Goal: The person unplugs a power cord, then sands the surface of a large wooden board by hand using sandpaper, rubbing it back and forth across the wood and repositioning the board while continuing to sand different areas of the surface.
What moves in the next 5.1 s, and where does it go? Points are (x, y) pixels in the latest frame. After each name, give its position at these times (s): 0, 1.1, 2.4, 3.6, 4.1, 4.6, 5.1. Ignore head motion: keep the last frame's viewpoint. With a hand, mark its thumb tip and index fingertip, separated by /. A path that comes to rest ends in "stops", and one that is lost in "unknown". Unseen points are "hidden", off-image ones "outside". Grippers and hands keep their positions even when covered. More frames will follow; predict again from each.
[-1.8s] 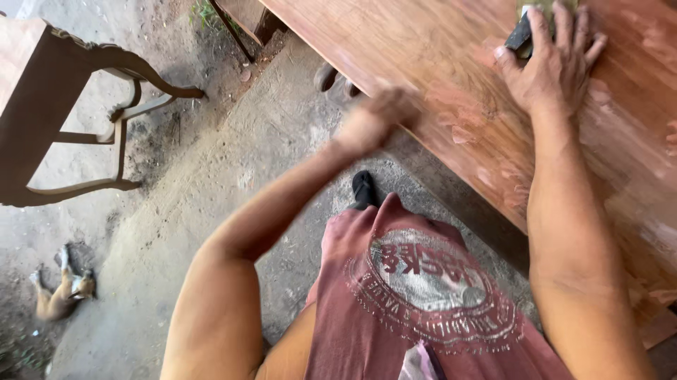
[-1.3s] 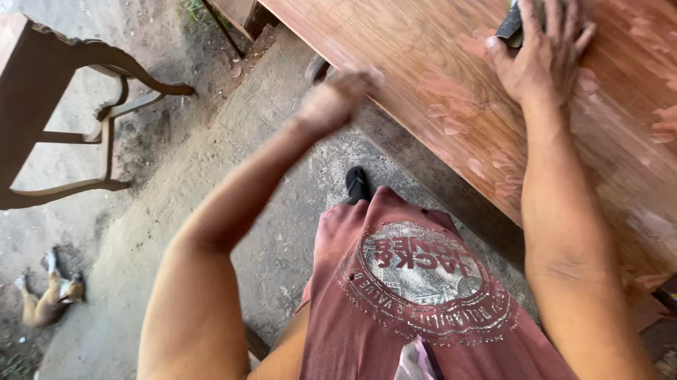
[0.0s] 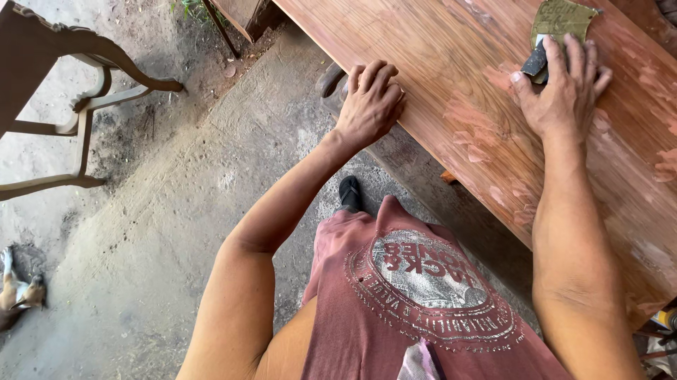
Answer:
small folded pale sandpaper: hidden (377, 92) (439, 104) (389, 57) (348, 18) (381, 51) (414, 95)
left hand: (406, 108)/(400, 95) (345, 57)/outside outside outside outside outside outside
right hand: (514, 78)/(549, 39) (358, 132)/(371, 79) (414, 119)/(418, 106) (372, 77)/(367, 62) (344, 58)/(343, 46) (369, 79)/(361, 64) (386, 91)/(383, 76)

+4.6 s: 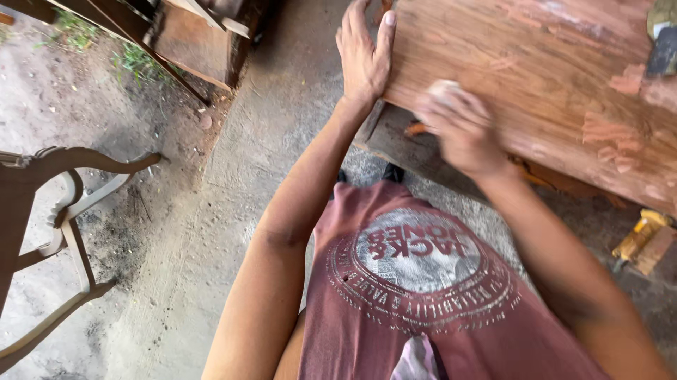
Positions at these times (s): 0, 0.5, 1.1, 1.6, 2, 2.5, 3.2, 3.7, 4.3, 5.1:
small folded pale sandpaper: (443, 94) (499, 133) (619, 176) (640, 189) (644, 178) (552, 164) (587, 169) (569, 158) (665, 199) (550, 151)
left hand: (389, 18)/outside (404, 30)/outside (402, 35)/(381, 7) (405, 40)/(394, 4) (478, 48)/(483, 6) unknown
right hand: (437, 124)/(424, 111) (462, 133)/(457, 120) (580, 174)/(579, 163) (609, 177)/(613, 175) (610, 191)/(614, 179) (522, 182)/(517, 174) (564, 168)/(552, 166) (581, 177)/(567, 174) (627, 197)/(615, 188) (559, 177)/(559, 161)

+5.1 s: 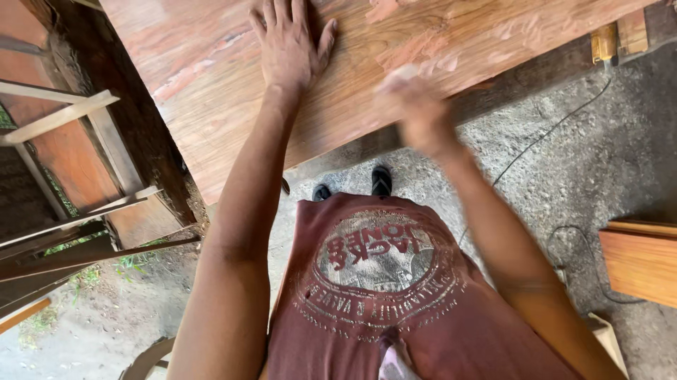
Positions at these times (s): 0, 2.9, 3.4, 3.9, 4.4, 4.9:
small folded pale sandpaper: (402, 80) (520, 31) (469, 56) (424, 54) (403, 61) (353, 113)
right hand: (429, 90)/(415, 80) (490, 51)/(483, 44) (443, 78)/(436, 75) (426, 74)/(416, 70) (418, 81)/(402, 72) (390, 107)/(382, 100)

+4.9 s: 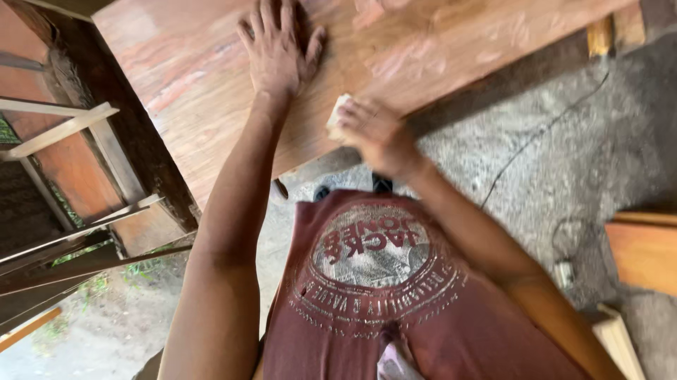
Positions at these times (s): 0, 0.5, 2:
small folded pale sandpaper: (341, 116) (384, 87) (480, 99)
left hand: (320, 27)/outside (321, 20)/outside (467, 132)/(493, 86)
right hand: (377, 109)/(369, 103) (376, 102)/(369, 96) (549, 61)/(541, 60)

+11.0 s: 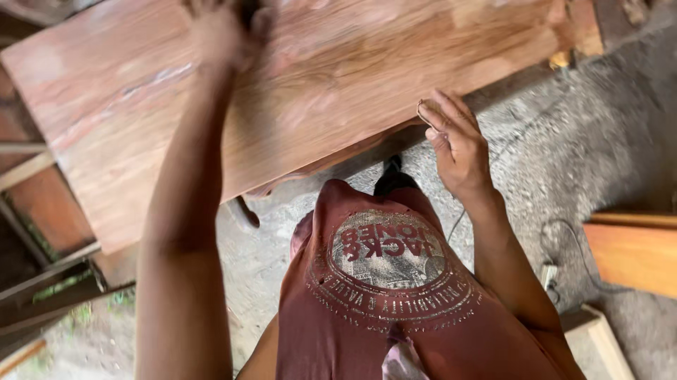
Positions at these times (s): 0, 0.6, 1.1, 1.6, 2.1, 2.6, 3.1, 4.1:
small folded pale sandpaper: (427, 114) (540, 43) (525, 54) (520, 39) (505, 38) (491, 45) (479, 52) (495, 41)
right hand: (434, 129)/(427, 105) (508, 62)/(516, 51) (511, 50)/(524, 30) (500, 54)/(495, 51) (498, 49)/(496, 26) (521, 52)/(527, 35) (491, 55)/(492, 32) (495, 50)/(500, 34)

